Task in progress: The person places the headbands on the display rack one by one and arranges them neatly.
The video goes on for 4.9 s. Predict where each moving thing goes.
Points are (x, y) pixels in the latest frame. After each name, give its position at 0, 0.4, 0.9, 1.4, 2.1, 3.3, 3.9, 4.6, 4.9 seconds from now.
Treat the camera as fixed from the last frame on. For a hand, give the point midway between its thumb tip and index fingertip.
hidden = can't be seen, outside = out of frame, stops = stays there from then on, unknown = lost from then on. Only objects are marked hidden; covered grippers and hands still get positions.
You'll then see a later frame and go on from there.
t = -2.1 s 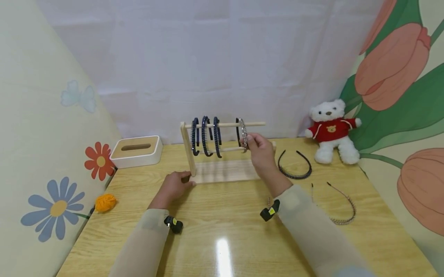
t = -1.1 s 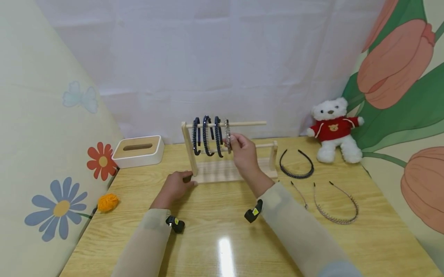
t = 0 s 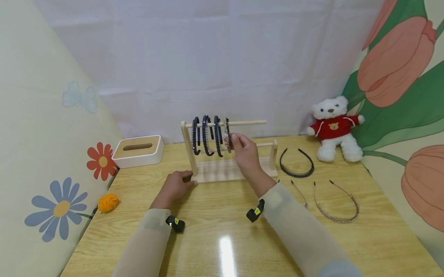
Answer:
thin pink beaded headband: (300, 197) (300, 197) (300, 197) (286, 204) (271, 208) (302, 126) (278, 123) (255, 133) (243, 134)
right hand: (216, 135) (230, 142) (260, 185) (275, 211) (264, 220) (293, 124) (270, 117) (241, 126) (228, 128)

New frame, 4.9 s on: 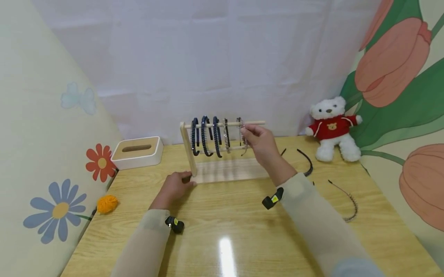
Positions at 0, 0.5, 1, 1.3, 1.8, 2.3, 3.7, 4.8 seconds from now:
thin mauve toothed headband: (340, 202) (340, 202) (340, 202) (340, 202) (340, 202) (340, 202) (336, 204) (279, 190)
right hand: (227, 128) (221, 130) (221, 129) (222, 128) (222, 128) (239, 145) (324, 222) (268, 188)

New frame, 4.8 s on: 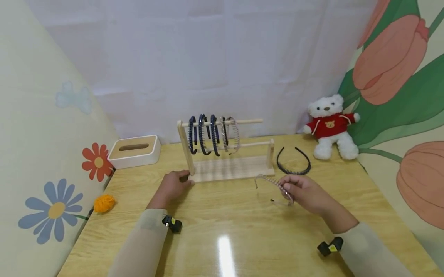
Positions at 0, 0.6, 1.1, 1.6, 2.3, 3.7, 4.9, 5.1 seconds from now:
thin mauve toothed headband: (277, 189) (290, 147) (281, 122) (264, 129) (244, 133) stops
right hand: (266, 186) (282, 140) (274, 112) (254, 118) (231, 124) (229, 127) (285, 170) (285, 171)

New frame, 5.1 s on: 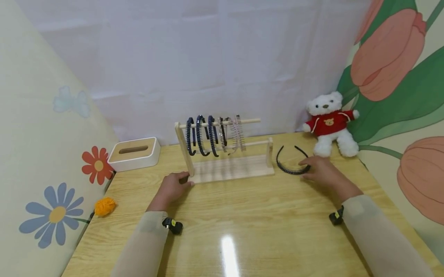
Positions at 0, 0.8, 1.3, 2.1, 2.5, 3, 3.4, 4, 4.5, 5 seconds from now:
black toothed headband: (293, 161) (289, 157) (300, 151) (280, 119) (265, 127) (258, 131) (254, 131) (251, 133) stops
right hand: (285, 170) (281, 167) (289, 143) (275, 112) (259, 120) (249, 124) (244, 124) stops

